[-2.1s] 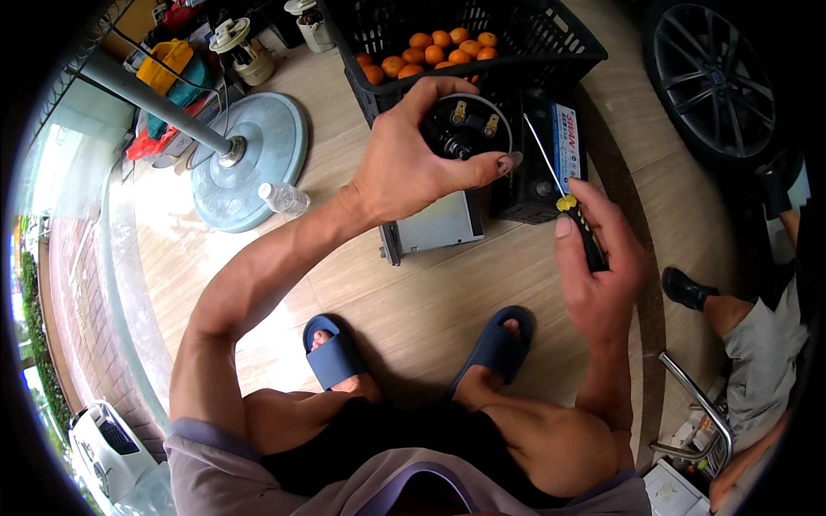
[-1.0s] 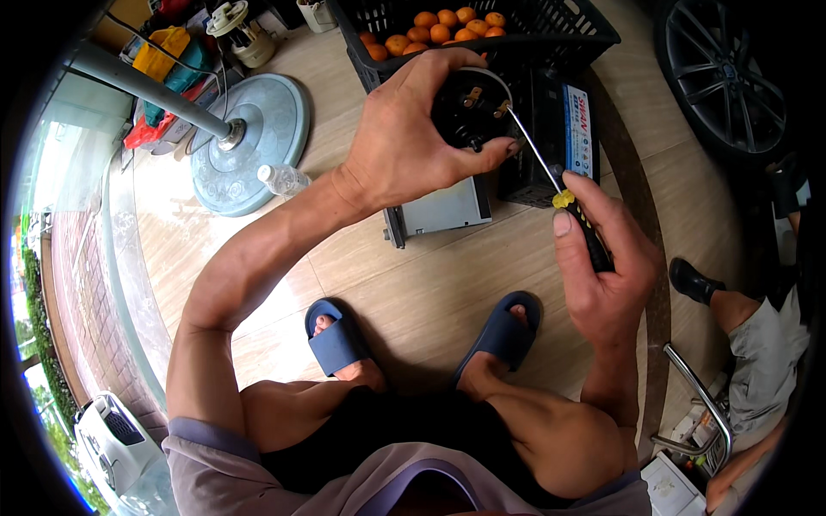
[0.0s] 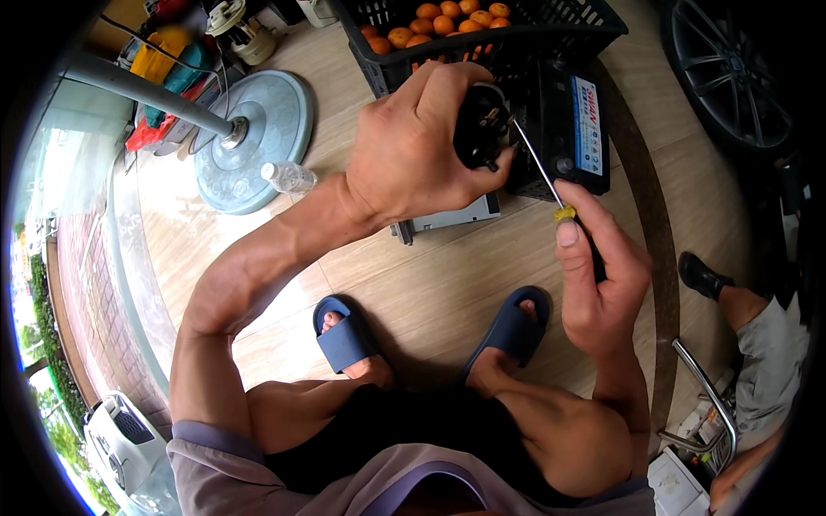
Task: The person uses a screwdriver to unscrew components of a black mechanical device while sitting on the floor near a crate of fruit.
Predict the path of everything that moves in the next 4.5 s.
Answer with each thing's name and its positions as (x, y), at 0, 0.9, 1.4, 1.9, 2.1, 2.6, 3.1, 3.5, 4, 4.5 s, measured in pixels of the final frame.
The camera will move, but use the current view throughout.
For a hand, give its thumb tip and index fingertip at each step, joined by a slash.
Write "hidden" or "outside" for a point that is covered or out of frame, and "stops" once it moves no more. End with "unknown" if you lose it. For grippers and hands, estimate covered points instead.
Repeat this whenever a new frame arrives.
round black car horn: (480, 124) (488, 134) (470, 154) (477, 162) (479, 162) (481, 170) (482, 175) (470, 161) (481, 145) (483, 145)
yellow and black screwdriver: (564, 212) (565, 187) (552, 193) (541, 197) (543, 196) (542, 202) (542, 208) (607, 199) (573, 207) (565, 211)
left hand: (497, 146)/(485, 77) (509, 178)/(505, 81) (479, 189)/(493, 115) (489, 203)/(500, 138) (494, 202)/(500, 141) (502, 204)/(488, 159) (492, 207)/(478, 151) (482, 205)/(467, 140) (499, 214)/(495, 105) (496, 202)/(495, 97)
right hand: (566, 230)/(562, 191) (560, 206)/(573, 159) (548, 209)/(548, 171) (536, 210)/(534, 180) (541, 203)/(538, 173) (539, 212)/(538, 181) (538, 219)/(538, 188) (598, 207)/(600, 181) (563, 220)/(571, 190) (553, 225)/(561, 195)

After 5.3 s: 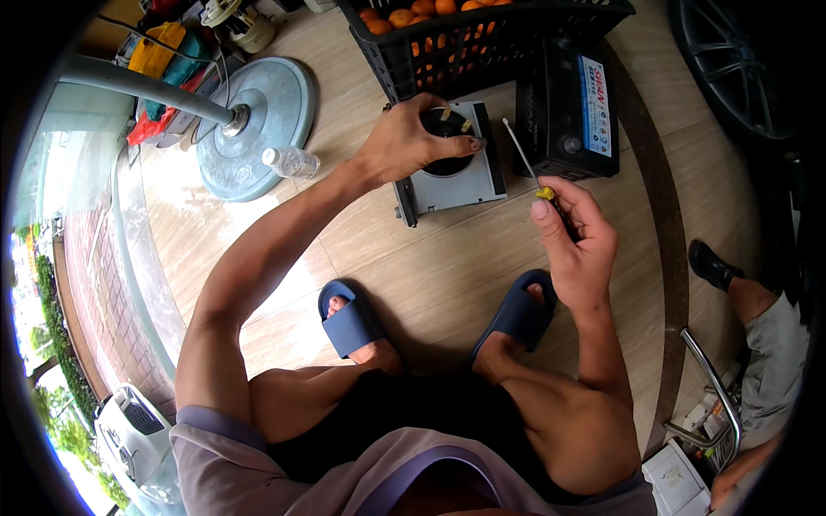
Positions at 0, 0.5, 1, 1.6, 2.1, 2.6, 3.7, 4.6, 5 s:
round black car horn: (447, 138) (427, 150) (435, 155) stops
yellow and black screwdriver: (545, 192) (503, 205) (573, 165) (631, 196) (592, 109) (591, 110) (597, 125) (583, 117) (575, 112)
left hand: (476, 153)/(443, 112) (449, 159)/(427, 127) (440, 152)/(420, 123) (410, 140)/(401, 125) (422, 140)/(415, 124) (390, 261)/(402, 225) (378, 320)/(396, 277) (469, 409)/(456, 382) (387, 457)/(388, 435)
right hand: (536, 204)/(541, 181) (497, 215)/(502, 201) (569, 187)/(582, 154) (607, 199)/(605, 194) (591, 122)/(602, 112) (591, 118)/(605, 104) (596, 131)/(602, 112) (578, 126)/(590, 104) (590, 166)/(613, 147)

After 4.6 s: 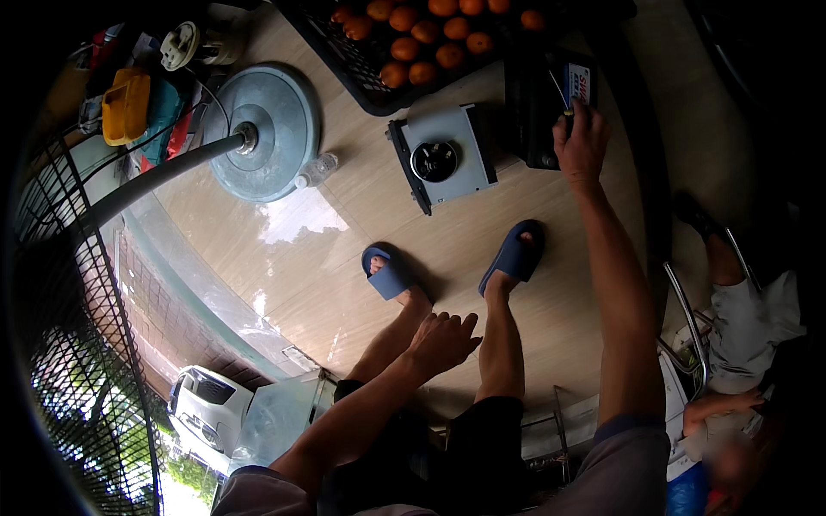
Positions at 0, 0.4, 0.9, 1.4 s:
left hand: (478, 344)/(469, 325) (433, 380)/(432, 367) (388, 418)/(382, 405) (364, 434)/(370, 433)
right hand: (562, 120)/(575, 101) (569, 160)/(593, 142) (502, 361)/(512, 346) (578, 432)/(576, 421)

